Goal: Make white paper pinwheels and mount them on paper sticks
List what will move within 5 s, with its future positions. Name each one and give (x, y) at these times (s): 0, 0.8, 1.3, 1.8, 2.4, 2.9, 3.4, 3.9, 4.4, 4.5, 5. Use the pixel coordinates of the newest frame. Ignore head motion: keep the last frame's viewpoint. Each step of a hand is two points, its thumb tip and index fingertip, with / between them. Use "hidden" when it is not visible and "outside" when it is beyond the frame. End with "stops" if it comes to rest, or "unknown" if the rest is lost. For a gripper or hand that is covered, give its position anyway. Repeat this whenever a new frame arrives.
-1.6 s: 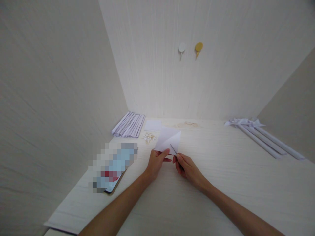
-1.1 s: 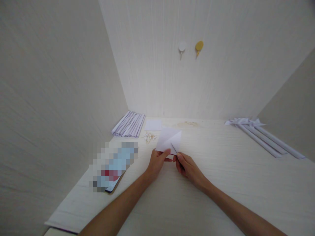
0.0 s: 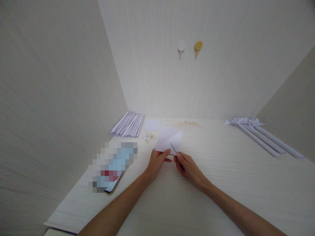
creased white paper square: (169, 141) (169, 141) (169, 141) (166, 139) (170, 147) (172, 145) (172, 142) (158, 135) (158, 135) (159, 136) (160, 137)
small thread snips: (178, 155) (178, 156) (178, 155) (176, 155) (189, 146) (191, 148) (190, 146) (175, 155) (175, 159) stops
left hand: (173, 150)/(173, 149) (173, 149)/(173, 149) (173, 150)/(173, 149) (168, 147)/(169, 147) (167, 147)/(165, 147) (159, 140)/(163, 144) (175, 153)/(173, 161) (165, 143)/(166, 153) (165, 143)/(168, 147) (166, 144)/(170, 147) (168, 144)/(172, 149)
right hand: (176, 153)/(175, 163) (176, 153)/(175, 163) (176, 153)/(175, 163) (175, 154)/(174, 163) (178, 149)/(179, 149) (179, 150)/(184, 153) (181, 148)/(184, 152) (174, 154)/(171, 161) (174, 154)/(172, 165) stops

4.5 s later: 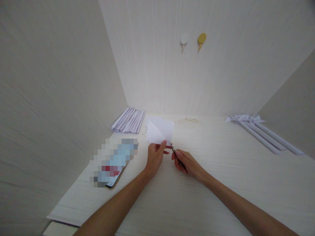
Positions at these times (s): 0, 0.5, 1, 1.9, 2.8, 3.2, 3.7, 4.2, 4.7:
creased white paper square: (160, 132) (161, 133) (162, 134) (166, 136) (169, 138) (168, 138) (158, 134) (170, 146) (177, 138)
small thread snips: (177, 155) (177, 154) (176, 153) (177, 152) (178, 152) (177, 152) (187, 145) (188, 144) (191, 143)
left hand: (167, 140)/(171, 144) (169, 140)/(172, 145) (169, 141)/(172, 145) (173, 145)/(173, 147) (175, 147)/(176, 149) (175, 147)/(175, 149) (163, 146)/(166, 146) (166, 156)/(171, 156) (166, 144)/(171, 150)
right hand: (175, 150)/(173, 161) (176, 150)/(174, 161) (176, 150)/(175, 162) (176, 149)/(175, 161) (177, 149)/(177, 161) (177, 149)/(178, 161) (182, 144)/(181, 149) (179, 146)/(178, 143) (180, 146)/(187, 152)

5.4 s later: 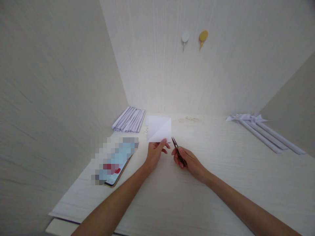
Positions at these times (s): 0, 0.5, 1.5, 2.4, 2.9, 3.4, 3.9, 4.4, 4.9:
right hand: (178, 147)/(173, 155) (176, 149)/(174, 158) (175, 149)/(174, 159) (175, 149)/(175, 161) stops

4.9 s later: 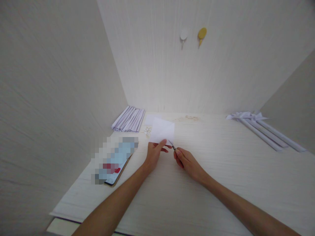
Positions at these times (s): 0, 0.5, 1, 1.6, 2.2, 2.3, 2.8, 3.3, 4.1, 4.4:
creased white paper square: (162, 131) (165, 133) (166, 133) (167, 134) stops
left hand: (168, 140)/(169, 141) (170, 142)/(170, 142) (170, 142)/(170, 143) (171, 143)/(171, 142) (172, 143)/(171, 143) (172, 143)/(171, 143) (172, 143)/(171, 143) (172, 143)/(172, 143) (173, 144)/(172, 145) (173, 144)/(173, 146)

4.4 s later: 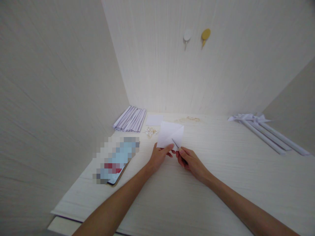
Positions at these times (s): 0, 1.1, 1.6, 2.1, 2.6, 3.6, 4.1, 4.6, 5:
creased white paper square: (170, 135) (161, 132) (164, 141) (169, 141) (166, 139) (170, 140) stops
small thread snips: (179, 150) (179, 150) (191, 145) (187, 148) (187, 147) stops
left hand: (175, 145)/(175, 147) (168, 140)/(166, 139) (169, 146)/(171, 144) (175, 148)/(175, 149) (172, 144)/(170, 146) (175, 147)/(172, 145) stops
right hand: (178, 148)/(178, 158) (178, 149)/(177, 158) (179, 147)/(185, 156) (174, 153)/(184, 158) (173, 157)/(182, 157) (173, 153)/(183, 155) stops

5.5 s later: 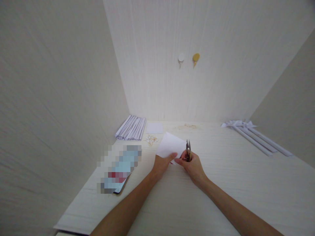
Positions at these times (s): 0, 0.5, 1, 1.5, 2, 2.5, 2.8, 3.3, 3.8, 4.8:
creased white paper square: (172, 146) (170, 147) (168, 148) (168, 148) (159, 143) (160, 143) (160, 143) (160, 143) (160, 144) (160, 139)
small thread snips: (188, 151) (189, 150) (190, 150) (191, 150) (176, 154) (177, 156) stops
left hand: (176, 153)/(174, 150) (177, 154)/(175, 156) (174, 152)/(173, 155) (175, 154)/(173, 163) (168, 146)/(168, 150) (170, 146)/(172, 148) (170, 146)/(172, 149) (170, 146)/(172, 149) (170, 147)/(172, 149) (168, 146)/(167, 145)
right hand: (175, 159)/(183, 160) (175, 158)/(184, 159) (177, 156)/(183, 158) (178, 155)/(184, 156) (178, 153)/(174, 160) (178, 154)/(177, 164) (177, 154)/(177, 164) (178, 154)/(177, 164) (177, 154)/(178, 164) (172, 160)/(178, 164)

